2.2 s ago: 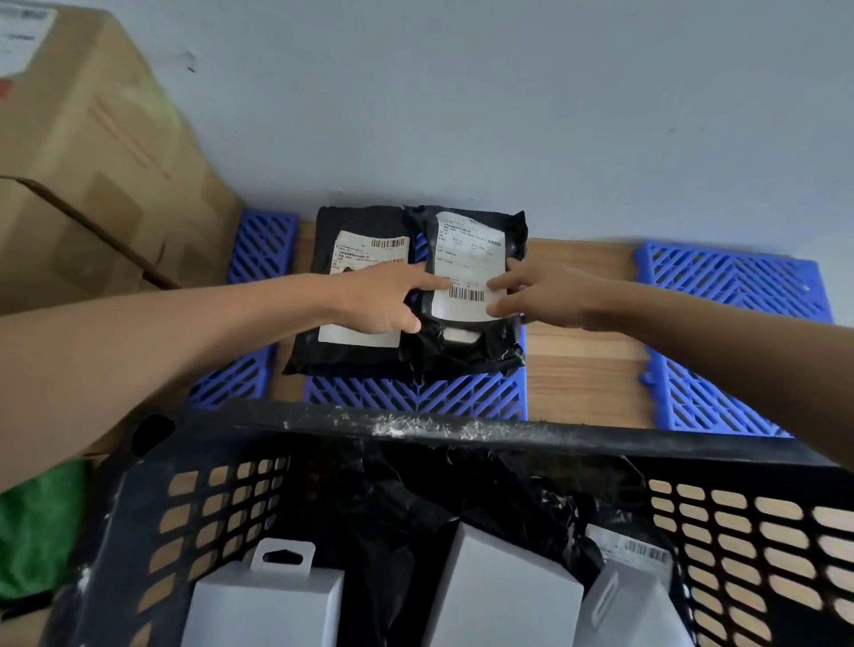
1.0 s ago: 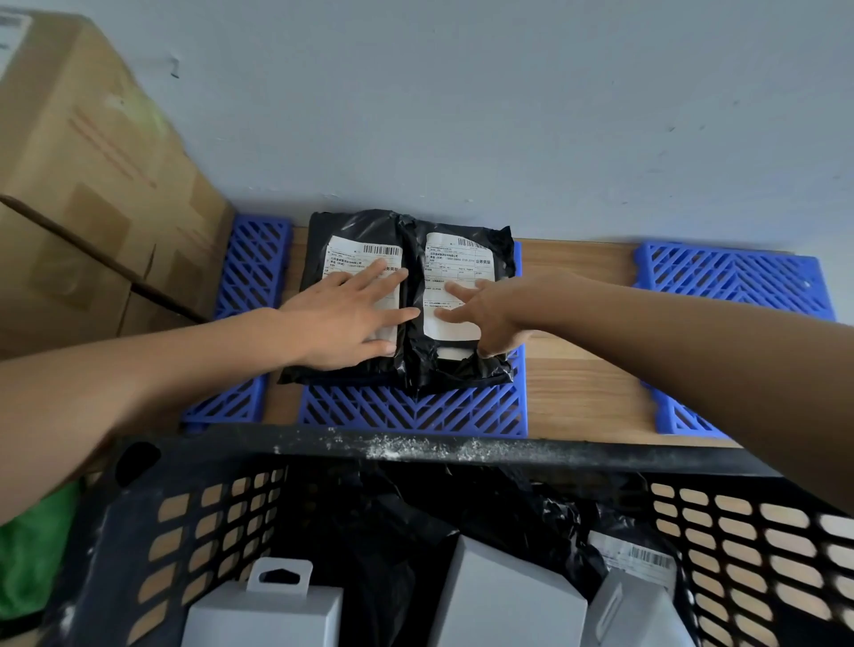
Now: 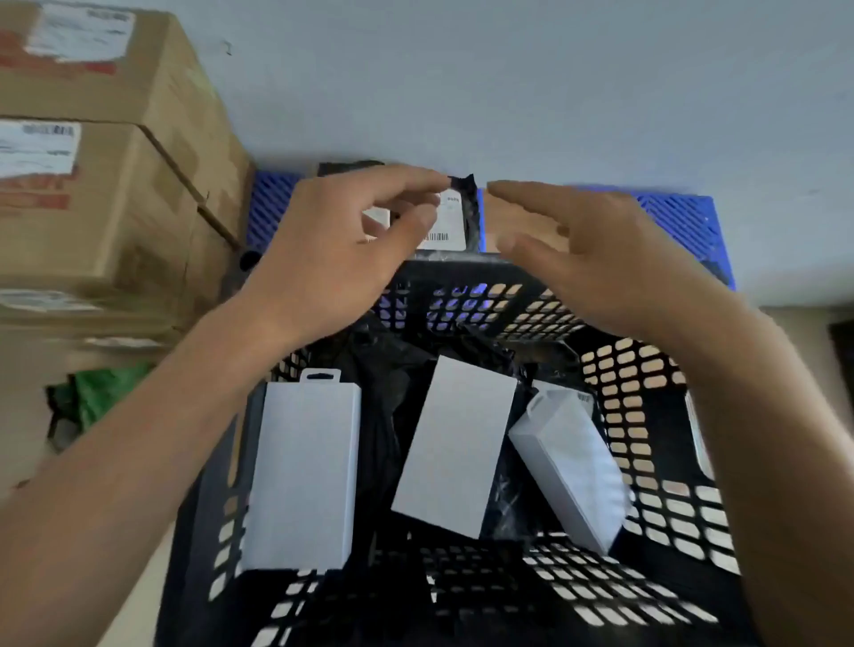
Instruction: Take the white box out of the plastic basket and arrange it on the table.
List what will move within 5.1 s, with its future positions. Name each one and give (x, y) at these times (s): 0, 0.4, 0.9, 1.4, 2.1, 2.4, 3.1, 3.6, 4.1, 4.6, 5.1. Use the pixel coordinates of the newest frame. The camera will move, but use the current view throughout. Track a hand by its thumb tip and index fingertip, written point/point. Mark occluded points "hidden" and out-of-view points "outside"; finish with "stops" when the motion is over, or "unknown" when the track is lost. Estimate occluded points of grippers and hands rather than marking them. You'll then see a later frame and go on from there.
plain white box: (456, 446) (456, 446) (445, 425) (450, 416) (481, 397) (499, 376) (529, 381) (556, 398) (543, 425) (586, 493) outside
left hand: (424, 209)/(447, 181) (451, 404)/(455, 370) (441, 454)/(417, 404) (437, 443)/(423, 409) (482, 453)/(490, 395) (489, 437)/(480, 371) (511, 427)/(518, 409) (526, 425)/(517, 406) (542, 518)/(516, 442) (545, 606)/(558, 538) outside
right hand: (505, 233)/(491, 181) (537, 406)/(525, 364) (513, 446)/(504, 430) (508, 462)/(484, 433) (549, 445)/(527, 402) (562, 428)/(565, 386) (650, 405)/(604, 386) (644, 480)/(651, 415) (625, 517)/(630, 467) outside/(701, 538) outside

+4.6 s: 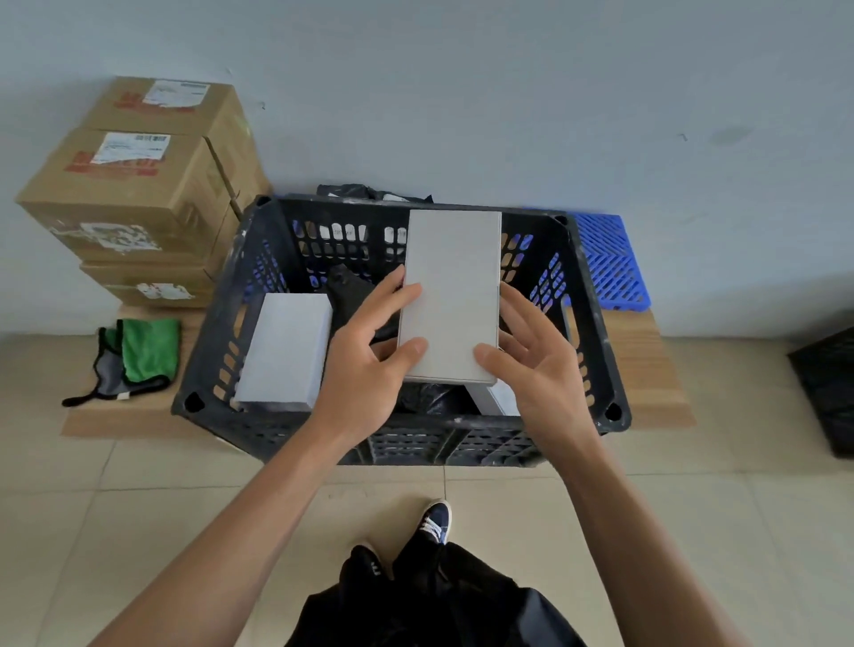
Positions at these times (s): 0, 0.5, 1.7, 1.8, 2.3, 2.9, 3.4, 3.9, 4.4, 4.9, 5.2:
plain white box: (451, 295) (646, 322) outside outside (822, 205) (684, 222) (586, 237) (556, 251) stops
left hand: (418, 341)/(419, 287) (594, 363)/(607, 304) outside outside/(853, 234) (775, 225)/(769, 197) (659, 255)/(648, 227) (569, 274)/(555, 249) (547, 283)/(533, 262) (562, 275)/(542, 268) (652, 275)/(632, 265) (681, 297)/(660, 281)
right hand: (480, 350)/(497, 285) (662, 389)/(698, 322) outside outside (840, 232)/(851, 211) (710, 251)/(702, 224) (607, 260)/(601, 234) (574, 276)/(568, 251) (588, 273)/(579, 260) (662, 272)/(644, 256) (680, 281)/(664, 261)

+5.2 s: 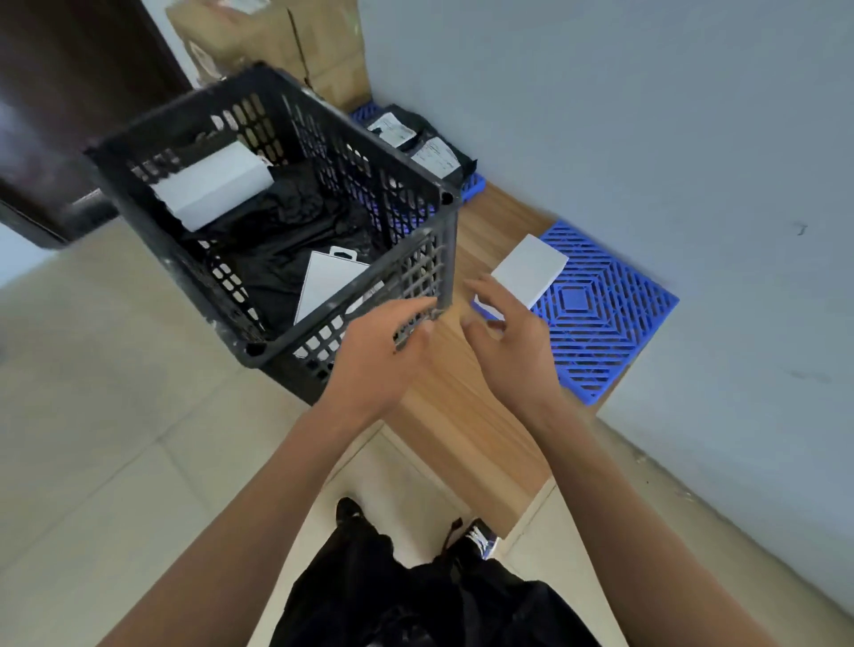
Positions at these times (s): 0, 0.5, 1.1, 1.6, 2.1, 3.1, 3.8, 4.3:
white box with hang tab: (330, 285) (330, 285) (330, 285) (330, 285) (317, 300) (299, 254) (281, 148) (237, 143)
left hand: (426, 319)/(434, 295) (222, 296)/(242, 260) (223, 230)/(244, 211) (271, 209)/(284, 220) (283, 247)/(308, 247) (295, 225)/(320, 225) (281, 114)/(299, 132) (243, 125)/(269, 153)
right hand: (468, 317)/(464, 283) (284, 297)/(279, 255) (282, 242)/(289, 208) (313, 246)/(320, 214) (314, 271)/(331, 245) (291, 234)/(330, 214) (284, 169)/(306, 127) (239, 164)/(252, 108)

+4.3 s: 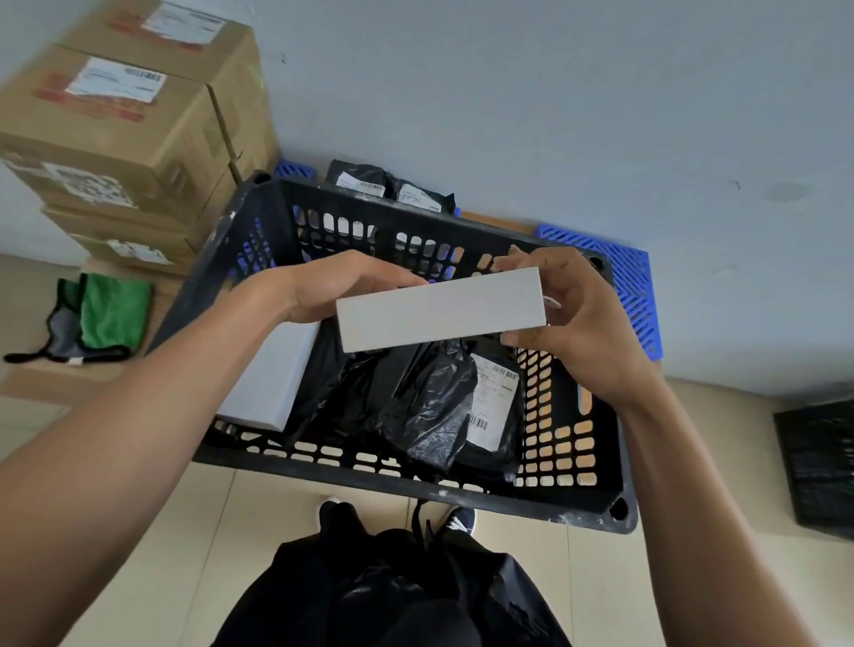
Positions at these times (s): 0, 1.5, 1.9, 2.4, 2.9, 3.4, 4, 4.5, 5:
white box with hang tab: (442, 310) (550, 269) (756, 340) outside outside (799, 305) (646, 301) (619, 296) (612, 295)
left hand: (412, 282)/(433, 298) (497, 294)/(504, 221) (697, 372)/(738, 319) outside outside (774, 324)/(787, 293) (648, 324)/(637, 300) (594, 322)/(585, 295) (586, 322)/(584, 297)
right hand: (502, 337)/(516, 270) (550, 325)/(595, 266) (742, 405)/(785, 346) outside outside (799, 338)/(815, 304) (662, 331)/(658, 305) (635, 323)/(635, 296) (625, 324)/(628, 298)

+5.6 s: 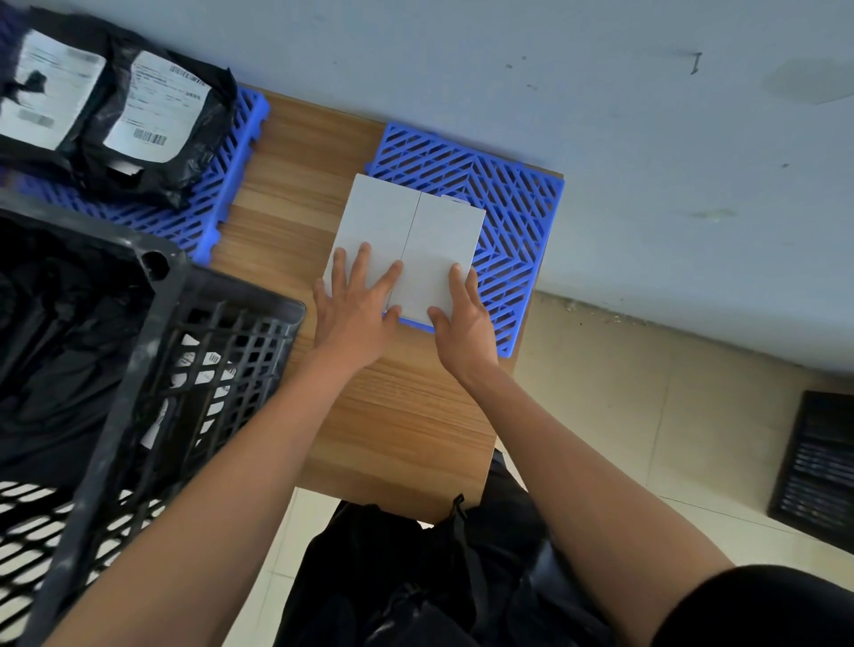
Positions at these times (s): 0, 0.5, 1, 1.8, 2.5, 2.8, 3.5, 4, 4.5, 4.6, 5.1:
left hand: (395, 303)/(392, 259) (397, 318)/(394, 286) (407, 374)/(402, 337) outside/(205, 606) outside outside outside outside outside outside outside
right hand: (435, 310)/(454, 269) (452, 334)/(460, 298) (490, 390)/(489, 349) (322, 627)/(292, 584) outside outside outside outside outside outside outside

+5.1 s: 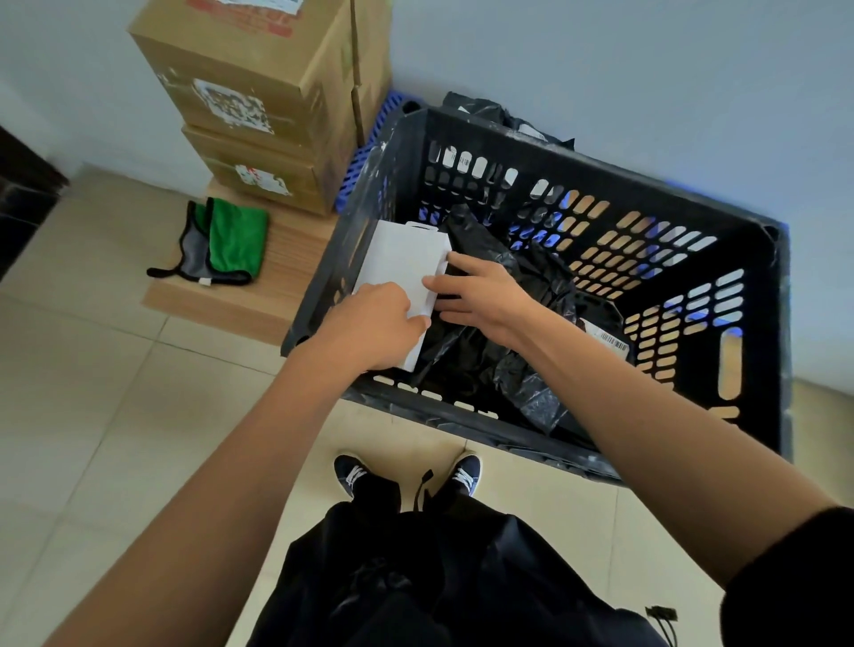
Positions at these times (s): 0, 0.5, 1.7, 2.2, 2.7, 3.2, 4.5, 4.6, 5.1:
white box with hang tab: (399, 293) (411, 279) (835, 411) outside outside outside (797, 293) (794, 289) (782, 294)
left hand: (423, 312)/(397, 333) (422, 297)/(411, 291) (776, 404)/(827, 336) outside outside outside (757, 303)/(746, 274) (749, 306)/(741, 276) (749, 306)/(740, 275)
right hand: (426, 283)/(433, 254) (441, 268)/(455, 235) (838, 457)/outside outside outside outside (817, 314)/(811, 278) (814, 310)/(808, 275) (799, 317)/(797, 280)

